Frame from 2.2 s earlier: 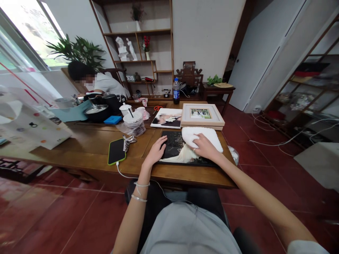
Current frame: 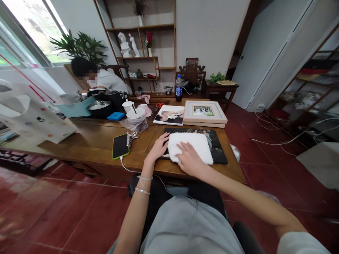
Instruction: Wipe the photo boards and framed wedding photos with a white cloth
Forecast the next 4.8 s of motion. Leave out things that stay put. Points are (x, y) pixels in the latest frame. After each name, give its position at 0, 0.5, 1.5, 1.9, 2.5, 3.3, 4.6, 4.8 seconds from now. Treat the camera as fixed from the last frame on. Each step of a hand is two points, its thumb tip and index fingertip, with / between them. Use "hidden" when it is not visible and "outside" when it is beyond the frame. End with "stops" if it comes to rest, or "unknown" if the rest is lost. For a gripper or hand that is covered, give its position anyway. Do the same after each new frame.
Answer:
white folded cloth: (190, 147) (210, 137) (214, 142) (213, 139) (204, 141) (192, 156) (192, 139) (185, 132)
right hand: (179, 161)/(176, 156) (204, 144)/(200, 142) (206, 149)/(205, 149) (205, 145)/(204, 146) (193, 151)/(197, 150) (182, 171)/(179, 167) (180, 143)/(181, 143) (172, 132)/(174, 134)

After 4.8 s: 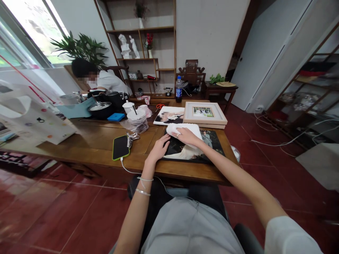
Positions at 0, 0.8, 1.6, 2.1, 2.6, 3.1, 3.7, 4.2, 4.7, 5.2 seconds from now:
white folded cloth: (185, 133) (219, 137) (209, 144) (208, 146) (204, 151) (223, 157) (210, 159) (217, 140) (190, 151) (214, 142)
right hand: (172, 133)/(174, 135) (211, 138)/(211, 141) (203, 150)/(199, 150) (197, 153)/(193, 150) (196, 160)/(191, 160) (208, 161)/(204, 157) (206, 172)/(199, 173) (207, 144)/(204, 143) (188, 168)/(182, 169) (207, 147)/(211, 152)

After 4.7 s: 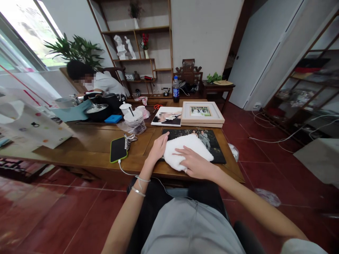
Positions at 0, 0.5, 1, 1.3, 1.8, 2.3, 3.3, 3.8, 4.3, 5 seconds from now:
white folded cloth: (188, 151) (212, 141) (213, 140) (217, 160) (205, 136) (208, 152) (200, 140) (195, 148) (191, 138) (193, 141)
left hand: (167, 137)/(170, 133) (171, 143)/(173, 137) stops
right hand: (186, 169)/(180, 169) (205, 147)/(209, 151) (206, 145)/(205, 145) (210, 174)/(207, 174) (199, 144)/(196, 143) (204, 166)/(198, 164) (192, 150)/(188, 146) (187, 160)/(185, 157) (186, 148)/(180, 146) (187, 148)/(184, 146)

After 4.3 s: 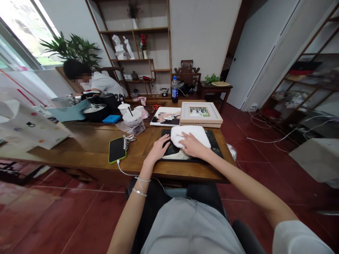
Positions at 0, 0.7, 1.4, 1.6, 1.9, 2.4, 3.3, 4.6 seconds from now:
white folded cloth: (190, 138) (192, 140) (187, 134) (192, 148) (191, 156) (191, 143) (219, 141) (207, 135)
right hand: (184, 147)/(179, 146) (186, 147)/(183, 146) (181, 140)/(180, 139) (184, 160)/(180, 157) (181, 167)/(177, 164) (184, 153)/(178, 149) (214, 147)/(211, 147) (196, 141)/(198, 141)

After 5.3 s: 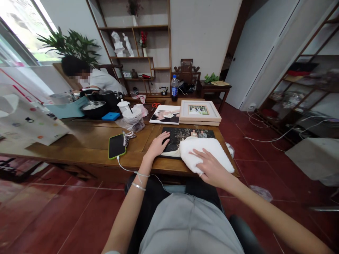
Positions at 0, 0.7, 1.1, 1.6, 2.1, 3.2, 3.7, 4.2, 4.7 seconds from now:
white folded cloth: (206, 155) (202, 134) (199, 154) (198, 132) (192, 153) (187, 147) (189, 141) (179, 129) (188, 152)
right hand: (202, 173)/(196, 171) (195, 141)/(193, 139) (191, 171)/(185, 168) (189, 136)/(188, 133) (183, 169)/(178, 164) (175, 160)/(172, 156) (180, 150)/(179, 147) (172, 131)/(170, 131) (188, 169)/(183, 171)

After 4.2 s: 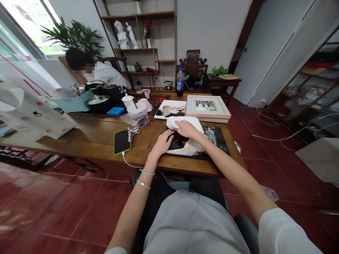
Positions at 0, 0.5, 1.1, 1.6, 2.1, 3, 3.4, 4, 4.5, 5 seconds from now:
white folded cloth: (185, 126) (195, 151) (215, 127) (220, 152) (214, 133) (210, 136) (211, 131) (205, 140) (205, 132) (200, 140)
right hand: (178, 128)/(176, 127) (195, 169)/(189, 170) (208, 133)/(207, 131) (213, 163)/(209, 162) (208, 142)/(204, 140) (206, 144)/(203, 143) (206, 137)/(202, 137) (202, 151)/(196, 149) (199, 140)/(194, 138) (198, 151)/(193, 150)

